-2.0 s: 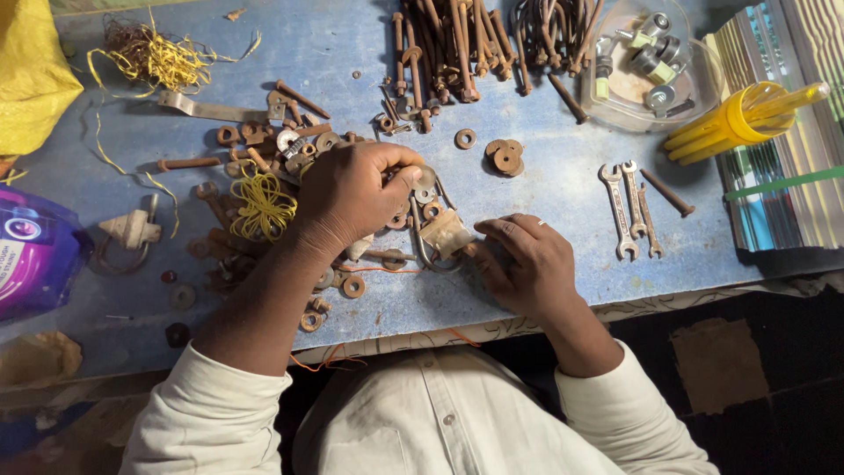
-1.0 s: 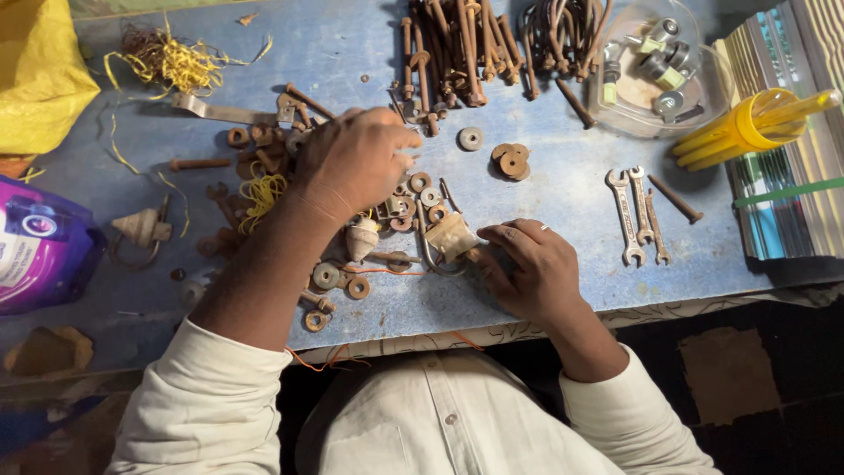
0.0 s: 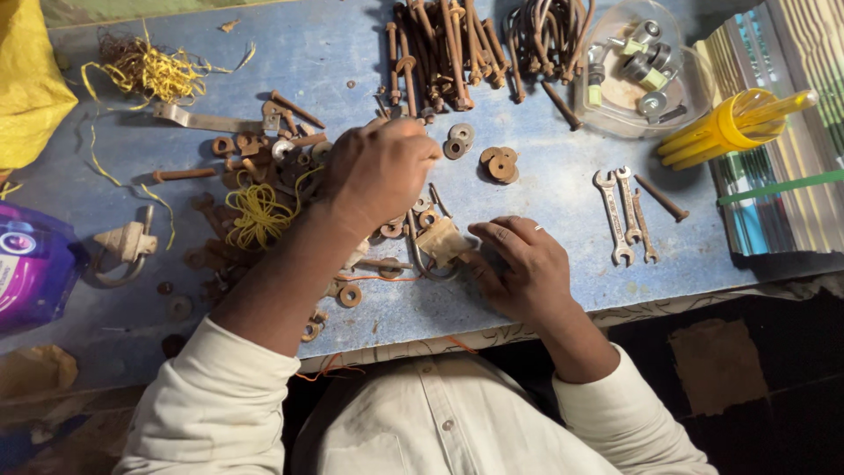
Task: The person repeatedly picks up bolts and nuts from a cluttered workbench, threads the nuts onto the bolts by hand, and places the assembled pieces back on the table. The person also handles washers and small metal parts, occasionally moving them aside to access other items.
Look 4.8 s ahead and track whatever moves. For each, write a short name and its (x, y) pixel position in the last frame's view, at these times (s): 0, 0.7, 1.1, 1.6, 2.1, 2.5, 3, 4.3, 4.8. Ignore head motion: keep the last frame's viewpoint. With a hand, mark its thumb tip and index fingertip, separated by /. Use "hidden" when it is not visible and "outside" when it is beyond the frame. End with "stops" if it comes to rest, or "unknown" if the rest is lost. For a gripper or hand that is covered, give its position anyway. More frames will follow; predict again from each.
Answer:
steel U-bolt: (421, 267) (421, 267) (421, 267) (421, 267) (430, 259) (420, 253) (425, 247) (421, 256) (428, 265)
small beige plastic packet: (442, 241) (442, 241) (442, 241) (448, 245) (447, 248) (453, 264) (462, 264) (468, 259) (474, 266)
grey-brown flat washer: hidden (488, 217) (467, 152) stops
thick rusty washer: hidden hidden hidden (435, 203) (435, 196) (449, 134) (466, 148) hidden hidden
thick rusty washer: (429, 219) (429, 219) (429, 219) (429, 219) (429, 219) (429, 219) (429, 219) (463, 142) (470, 146)
thin rusty nail: (439, 199) (439, 199) (439, 199) (439, 199) (439, 199) (439, 199) (439, 199) (439, 199) (449, 213)
left hand: (421, 161)/(429, 165) (479, 223)/(473, 212) (465, 157)/(457, 157) (421, 184)/(428, 181) (433, 202)/(425, 196) (452, 147)/(446, 145) (424, 195)/(431, 190) (454, 136)/(447, 139) (440, 191)/(441, 200)
right hand: (466, 255)/(472, 226) (486, 249)/(485, 224) (480, 249)/(488, 222) (451, 282)/(456, 240) (459, 282)/(462, 250) (475, 286)/(469, 272) (483, 278)/(485, 265) (493, 268)/(486, 248) (496, 267)/(491, 252)

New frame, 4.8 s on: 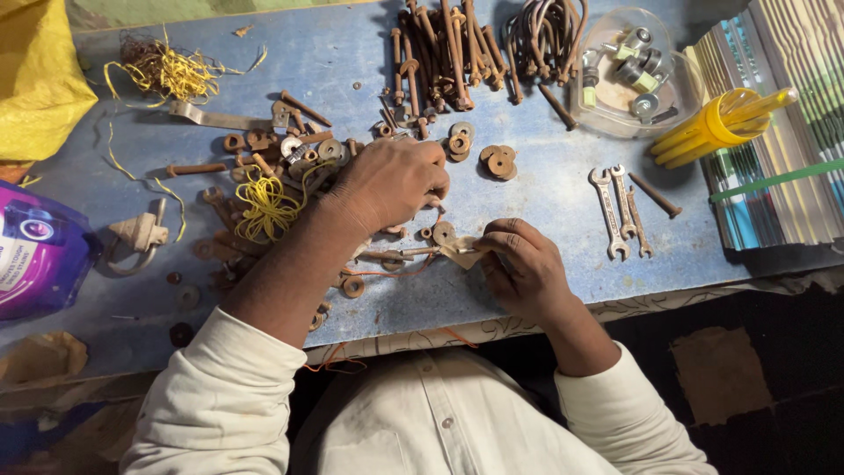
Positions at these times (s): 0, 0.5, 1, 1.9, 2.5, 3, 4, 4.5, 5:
steel U-bolt: (418, 252) (422, 257) (420, 255) (442, 231) (457, 215) (343, 94) (259, 110) (294, 145) (316, 138)
small beige plastic packet: (463, 253) (465, 256) (461, 252) (470, 244) (490, 218) (475, 222) (439, 221) (419, 221) (419, 221)
thin rusty nail: (440, 207) (441, 207) (444, 193) (554, 159) stops
left hand: (431, 186)/(433, 195) (432, 184)/(434, 191) (432, 191)/(442, 194) (469, 116)/(468, 97) (457, 204)/(458, 188) (339, 109)/(348, 101) (251, 109)/(253, 91) (283, 148)/(277, 107) (304, 144)/(304, 113)
right hand: (485, 256)/(479, 240) (486, 258)/(480, 244) (486, 261)/(478, 244) (487, 255)/(484, 235) (497, 234)/(498, 207) (504, 237)/(490, 201) (389, 200)/(373, 189) (382, 139)/(374, 110) (369, 148)/(365, 131)

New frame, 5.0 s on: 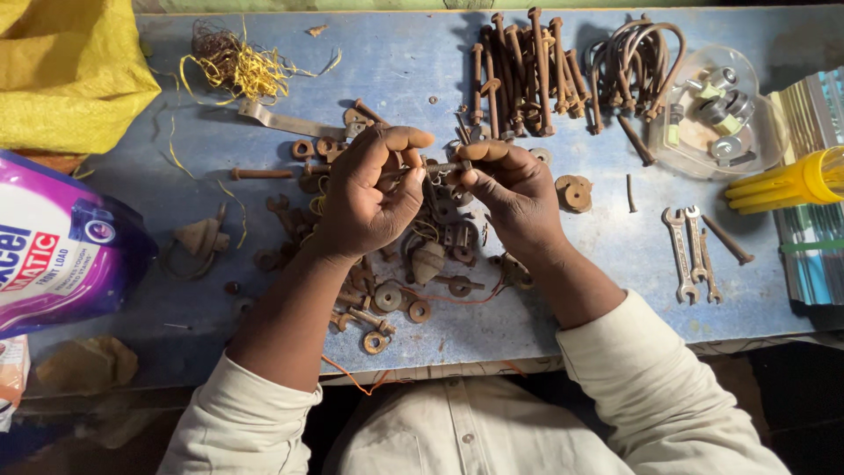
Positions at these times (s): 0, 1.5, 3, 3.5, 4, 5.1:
steel U-bolt: (435, 169) (437, 187) (436, 189) (645, 133) (702, 23) (665, 16)
left hand: (416, 171)/(426, 142) (419, 190)/(426, 179) (411, 183)/(424, 162) (385, 157)/(385, 106) (433, 158)/(402, 136) (437, 161)/(401, 148)
right hand: (470, 175)/(465, 156) (460, 210)/(465, 183) (456, 203)/(437, 191) (589, 158)/(589, 149) (667, 89)/(686, 79) (701, 69)/(683, 66)

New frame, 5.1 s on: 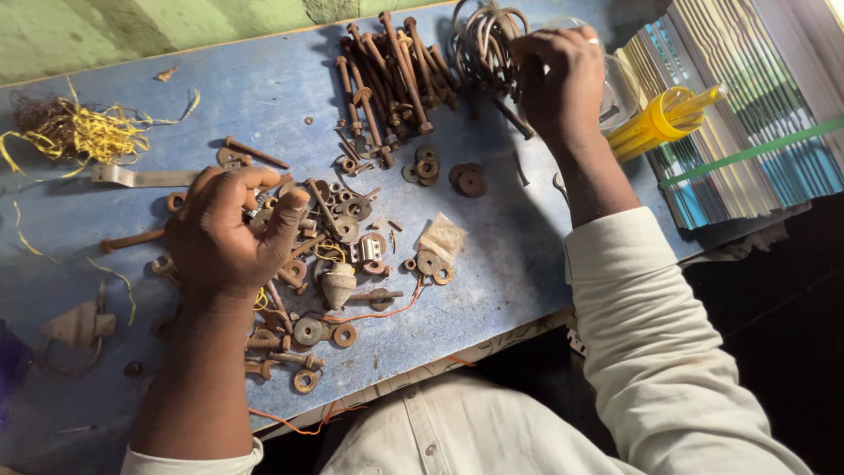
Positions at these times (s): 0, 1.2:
steel U-bolt: (481, 16) (450, 34)
left hand: (308, 191)/(269, 186) (168, 185)/(176, 156)
right hand: (534, 55)/(518, 55) (327, 214)/(323, 194)

